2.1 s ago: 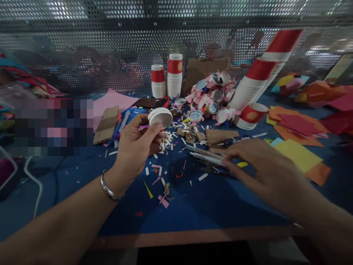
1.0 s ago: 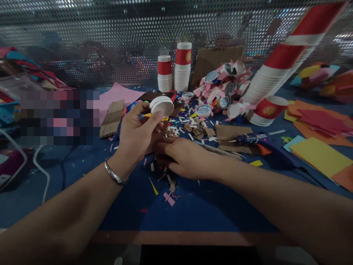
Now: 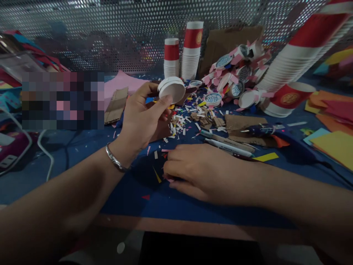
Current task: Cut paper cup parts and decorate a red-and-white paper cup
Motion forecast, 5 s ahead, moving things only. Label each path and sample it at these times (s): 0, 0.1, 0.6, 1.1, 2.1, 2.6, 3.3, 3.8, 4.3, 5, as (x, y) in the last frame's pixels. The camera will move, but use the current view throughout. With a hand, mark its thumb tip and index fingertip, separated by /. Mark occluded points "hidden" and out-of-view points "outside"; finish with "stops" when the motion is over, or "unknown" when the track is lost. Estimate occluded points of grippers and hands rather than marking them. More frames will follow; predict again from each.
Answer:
white paper cup base: (172, 90) (172, 90) (176, 92) (178, 93) (180, 95) (180, 96) (180, 100) (184, 115) (190, 123) (191, 124)
small pink paper tab: hidden hidden hidden hidden hidden hidden (179, 152) (207, 129) (215, 110) (212, 117)
left hand: (173, 97)/(168, 94) (174, 96)/(168, 94) (175, 100)/(172, 99) (176, 101)/(172, 101) (177, 103)/(175, 102) (179, 105)/(176, 102) (179, 109)/(174, 105) (190, 123)/(181, 115) (194, 131)/(189, 122) (193, 132)/(190, 122)
right hand: (171, 181)/(171, 181) (172, 183)/(170, 181) (171, 177)/(165, 175) (178, 164)/(178, 166) (175, 170)/(171, 173) (176, 170)/(172, 173) (180, 154)/(175, 150) (207, 135)/(210, 129) (213, 115)/(214, 104) (214, 120)/(215, 118)

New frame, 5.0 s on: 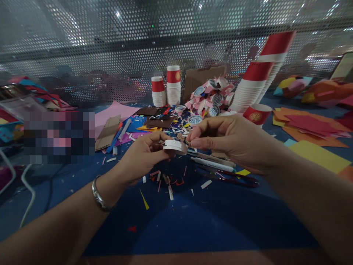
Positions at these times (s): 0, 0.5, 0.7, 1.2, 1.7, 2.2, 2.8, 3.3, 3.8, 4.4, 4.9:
white paper cup base: (175, 147) (176, 149) (177, 150) (178, 150) (178, 150) (179, 150) (154, 121) (144, 114) (140, 111) (131, 107) (130, 107)
small pink paper tab: (188, 141) (186, 144) (186, 145) (186, 145) (186, 143) (187, 141) (158, 112) (145, 101) (140, 97) (130, 94) (129, 94)
left hand: (178, 154)/(175, 146) (179, 158)/(176, 149) (180, 158)/(175, 151) (180, 158)/(175, 151) (181, 158)/(176, 151) (183, 158)/(178, 151) (160, 127)/(153, 125) (151, 120)/(143, 119) (147, 115)/(138, 115) (139, 112)/(130, 113) (138, 113)/(130, 113)
right hand: (189, 145)/(192, 142) (185, 148)/(189, 146) (184, 149)/(189, 146) (184, 149)/(189, 145) (185, 147)/(189, 143) (183, 146)/(188, 140) (175, 170)/(170, 171) (161, 160)/(156, 156) (153, 155)/(149, 154) (133, 156)/(135, 150) (140, 152)/(138, 153)

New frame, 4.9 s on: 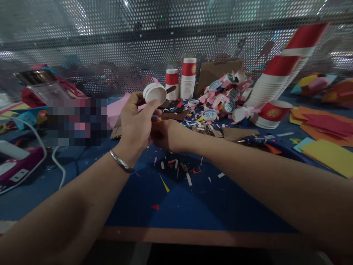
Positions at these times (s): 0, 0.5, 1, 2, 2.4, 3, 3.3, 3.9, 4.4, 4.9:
white paper cup base: (154, 93) (178, 113) (181, 116) (178, 114) (177, 113) (178, 113) (177, 111) (174, 113) (176, 116) (177, 117)
small pink paper tab: (156, 80) (182, 101) (184, 105) hidden hidden hidden hidden hidden hidden hidden
left hand: (161, 100)/(153, 99) (183, 118)/(177, 114) (186, 121)/(181, 118) (183, 116)/(182, 110) (182, 116)/(183, 107) (182, 116)/(183, 106) (181, 115)/(181, 105) (178, 118)/(182, 109) (179, 121)/(185, 113) (183, 121)/(184, 116)
right hand: (157, 140)/(154, 141) (194, 132)/(193, 133) (195, 134)/(189, 131) (196, 126)/(188, 124) (194, 131)/(187, 122) (192, 132)/(190, 126) (192, 130)/(194, 128) (194, 135)/(189, 128) (198, 130)/(195, 134) (199, 132)/(196, 134)

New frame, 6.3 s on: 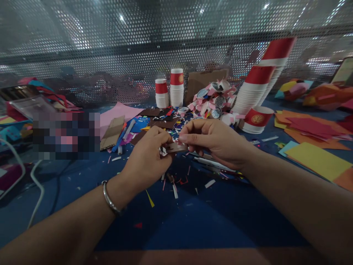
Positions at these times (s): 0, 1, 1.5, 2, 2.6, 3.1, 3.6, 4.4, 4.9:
white paper cup base: (175, 149) (176, 150) (176, 151) (179, 150) (170, 136) (170, 136) (174, 133) (201, 181) (191, 170)
left hand: (169, 151)/(172, 152) (172, 154)/(170, 155) (172, 154)/(170, 155) (178, 152)/(172, 152) (177, 134)/(175, 131) (175, 132)/(173, 131) (178, 133)/(177, 128) (200, 162)/(194, 177) (194, 164)/(188, 170)
right hand: (177, 141)/(182, 140) (178, 145)/(180, 143) (176, 145)/(179, 142) (179, 136)/(180, 134) (183, 124)/(185, 128) (173, 138)/(180, 142) (179, 130)/(186, 139) (215, 144)/(221, 152) (216, 164)/(220, 168)

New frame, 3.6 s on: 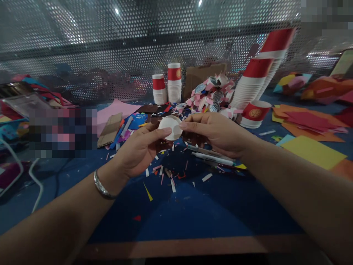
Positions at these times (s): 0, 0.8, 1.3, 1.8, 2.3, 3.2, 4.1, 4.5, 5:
white paper cup base: (170, 128) (197, 174) (188, 164) (187, 167) (188, 168) stops
white marker with green end: (213, 158) (213, 158) (214, 157) (216, 161) (216, 159) (213, 149) (204, 158) (201, 163) (201, 165)
left hand: (174, 128)/(174, 124) (196, 156)/(190, 171) (190, 159)/(185, 164) (186, 152)/(183, 143) (191, 159)/(196, 153) (196, 154)/(195, 151) (185, 183)/(191, 159) stops
right hand: (175, 126)/(183, 135) (211, 139)/(217, 147) (213, 159)/(217, 162) (218, 162)/(220, 164) (223, 163)/(226, 164) (214, 154)/(208, 148) (206, 159)/(201, 156) (204, 163)/(196, 163) (202, 164)/(195, 164)

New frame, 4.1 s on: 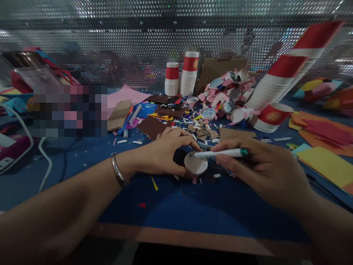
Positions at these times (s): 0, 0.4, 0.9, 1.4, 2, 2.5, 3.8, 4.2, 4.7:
white marker with green end: (221, 153) (217, 158) (216, 160) (243, 148) (235, 148) (235, 145) (268, 131) (244, 134) (230, 137)
left hand: (190, 177)/(199, 154) (193, 177)/(200, 156) (193, 177)/(199, 157) (192, 177)/(198, 157) (195, 178)/(198, 156) (193, 176)/(198, 156) (176, 125)/(178, 125) (197, 145)/(201, 140) (200, 149)/(200, 146)
right hand: (219, 155)/(213, 152) (216, 159)/(207, 158) (214, 160)/(205, 159) (237, 143)/(231, 143) (230, 144)/(227, 149) (230, 142)/(230, 149) (257, 123)/(258, 132) (237, 133)/(238, 134) (227, 138)/(225, 137)

